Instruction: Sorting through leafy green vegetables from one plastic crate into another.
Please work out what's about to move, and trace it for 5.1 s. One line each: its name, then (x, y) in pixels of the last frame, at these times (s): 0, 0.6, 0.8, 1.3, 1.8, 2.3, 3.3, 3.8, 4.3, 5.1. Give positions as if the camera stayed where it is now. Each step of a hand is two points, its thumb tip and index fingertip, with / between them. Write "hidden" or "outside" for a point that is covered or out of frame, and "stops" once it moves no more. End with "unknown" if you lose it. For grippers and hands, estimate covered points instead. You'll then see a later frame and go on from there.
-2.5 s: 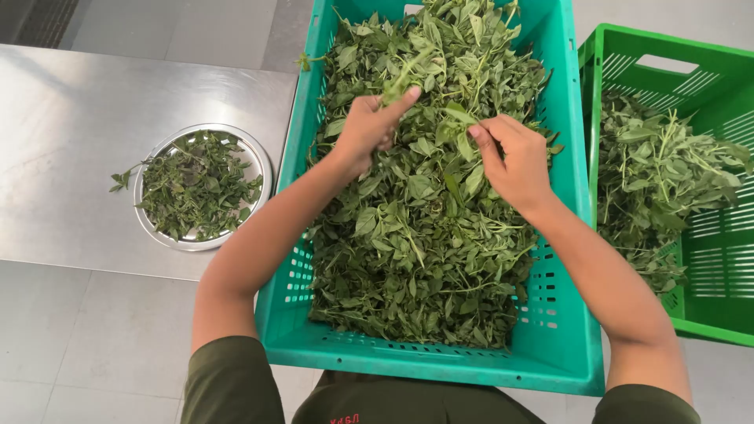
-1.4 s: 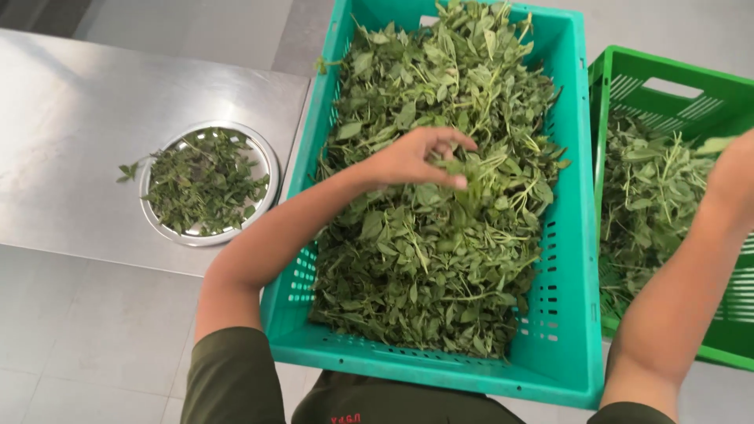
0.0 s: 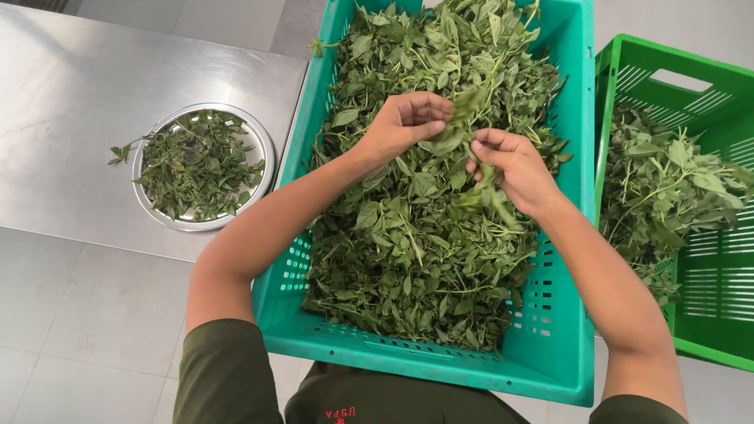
leafy green sprig: (469, 139) (465, 149) (465, 156) (495, 185) (746, 91) hidden hidden hidden hidden hidden
leafy green sprig: hidden hidden hidden hidden hidden hidden (433, 94) (428, 77) (458, 139) (492, 117)
left hand: (442, 127)/(451, 111) (449, 139)/(448, 132) (455, 157)/(451, 141) (460, 189)/(440, 197) (442, 170)/(444, 167) (429, 110)/(419, 107) (432, 99)/(433, 102) (416, 78)/(419, 70) (458, 160)/(470, 137) (450, 117)/(441, 120)
right hand: (476, 145)/(467, 143) (461, 150)/(460, 156) (465, 165)/(476, 168) (500, 174)/(488, 179) (752, 117)/(743, 112) (551, 122)/(571, 81) (464, 166)/(459, 143) (451, 206)/(439, 195) (470, 143)/(467, 131) (505, 119)/(498, 113)

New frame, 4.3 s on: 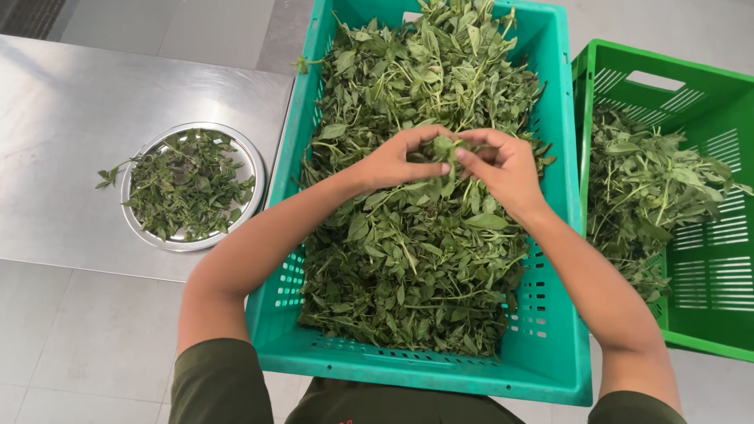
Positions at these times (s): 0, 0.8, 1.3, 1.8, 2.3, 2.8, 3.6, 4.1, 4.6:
leafy green sprig: (448, 151) (480, 127) (528, 102) (468, 149) (478, 201) (472, 143) (498, 132) (505, 129) (736, 136)
left hand: (448, 172)/(459, 148) (439, 130)/(430, 133) (458, 198)/(444, 200) (445, 155)/(442, 143) (452, 198)/(443, 203) (462, 166)/(432, 155) (449, 158)/(448, 151) (448, 159)/(454, 146) (427, 124)/(427, 103)
right hand: (459, 154)/(456, 142) (493, 129)/(486, 123) (549, 95)/(553, 102) (486, 137)/(473, 137) (469, 193)/(470, 202) (481, 139)/(469, 123) (516, 114)/(518, 105) (535, 105)/(537, 98) (702, 160)/(722, 162)

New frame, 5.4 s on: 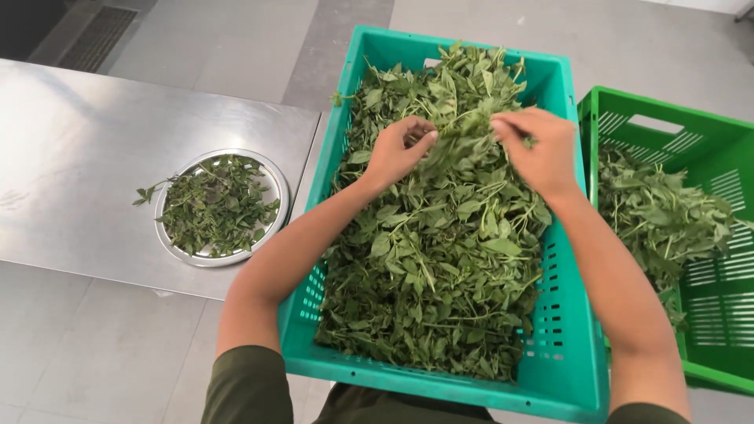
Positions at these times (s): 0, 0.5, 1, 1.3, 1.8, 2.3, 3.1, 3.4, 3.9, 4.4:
leafy green sprig: (465, 130) (429, 146) (456, 144) (452, 180) (617, 122) hidden hidden hidden hidden hidden
leafy green sprig: hidden hidden hidden hidden hidden hidden (479, 137) (503, 110) (453, 139) (467, 155)
left hand: (433, 136)/(433, 130) (440, 142)/(447, 135) (463, 183)/(457, 124) (451, 189)/(445, 185) (404, 276)/(424, 270) (444, 171)/(441, 168) (437, 132)/(438, 128) (440, 134)/(442, 124) (450, 152)/(450, 140) (443, 148)/(442, 145)
right hand: (497, 127)/(495, 120) (473, 153)/(476, 139) (458, 157)/(462, 157) (456, 185)/(461, 181) (643, 124)/(637, 122) (479, 195)/(471, 176) (536, 134)/(518, 130) (592, 86)/(577, 83) (469, 151)/(465, 148) (464, 165)/(461, 157)

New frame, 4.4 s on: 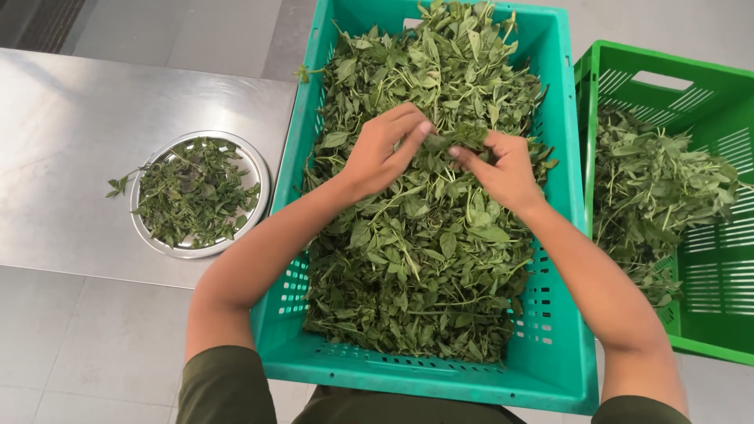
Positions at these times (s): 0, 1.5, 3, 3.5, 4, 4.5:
leafy green sprig: (457, 143) (453, 158) (691, 105) hidden hidden hidden
leafy green sprig: hidden hidden hidden hidden (480, 84) (460, 129)
left hand: (429, 136)/(428, 134) (448, 170)/(449, 159) (417, 277)/(437, 265) (442, 136)/(434, 138) (400, 91)/(413, 97) (433, 137)/(428, 113)
right hand: (455, 152)/(451, 143) (436, 184)/(444, 143) (692, 136)/(699, 145) (465, 173)/(471, 160) (523, 96)/(521, 94) (495, 130)/(489, 136)

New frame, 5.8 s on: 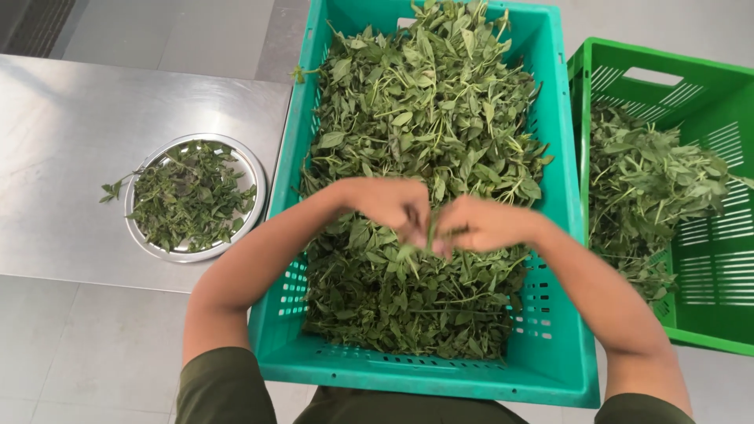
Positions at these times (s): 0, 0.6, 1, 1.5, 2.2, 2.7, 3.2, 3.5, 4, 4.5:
leafy green sprig: (424, 239) (656, 88) hidden hidden hidden hidden hidden hidden hidden hidden
small bunch of leafy sprigs: hidden hidden hidden (489, 143) (448, 138) (510, 89) (430, 130) (437, 137) (434, 140) (443, 166)
left hand: (416, 238)/(420, 243) (430, 279)/(432, 276) (432, 244)/(422, 231) (434, 222)/(425, 208) (438, 149)/(435, 137) (362, 93)/(376, 92) (437, 152)/(441, 141) (435, 156)/(441, 146) (432, 154)/(440, 148) (428, 187)/(437, 168)
right hand: (443, 247)/(445, 251) (651, 108)/(660, 85) (580, 154)/(591, 124) (495, 151)/(499, 130) (450, 161)/(455, 165) (500, 134)/(501, 117) (447, 177)/(446, 157) (459, 162)/(448, 158) (454, 161)/(437, 156) (455, 186)/(446, 185)

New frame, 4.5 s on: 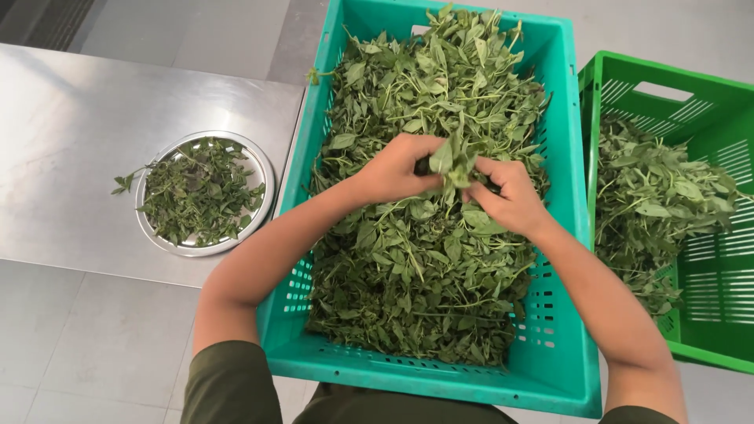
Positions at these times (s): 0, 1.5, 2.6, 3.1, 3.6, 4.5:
small bunch of leafy sprigs: (457, 161) (466, 142) hidden hidden hidden hidden
leafy green sprig: hidden hidden hidden (441, 139) (457, 142) (481, 197)
left hand: (441, 181)/(451, 162) (452, 146)/(455, 115) (432, 179)/(416, 172) (429, 127)/(418, 130) (454, 153)/(447, 139) (433, 230)/(440, 235)
right hand: (468, 182)/(459, 180) (479, 153)/(482, 139) (619, 137)/(651, 115) (455, 152)/(451, 138) (473, 139)/(468, 141) (489, 177)/(480, 179)

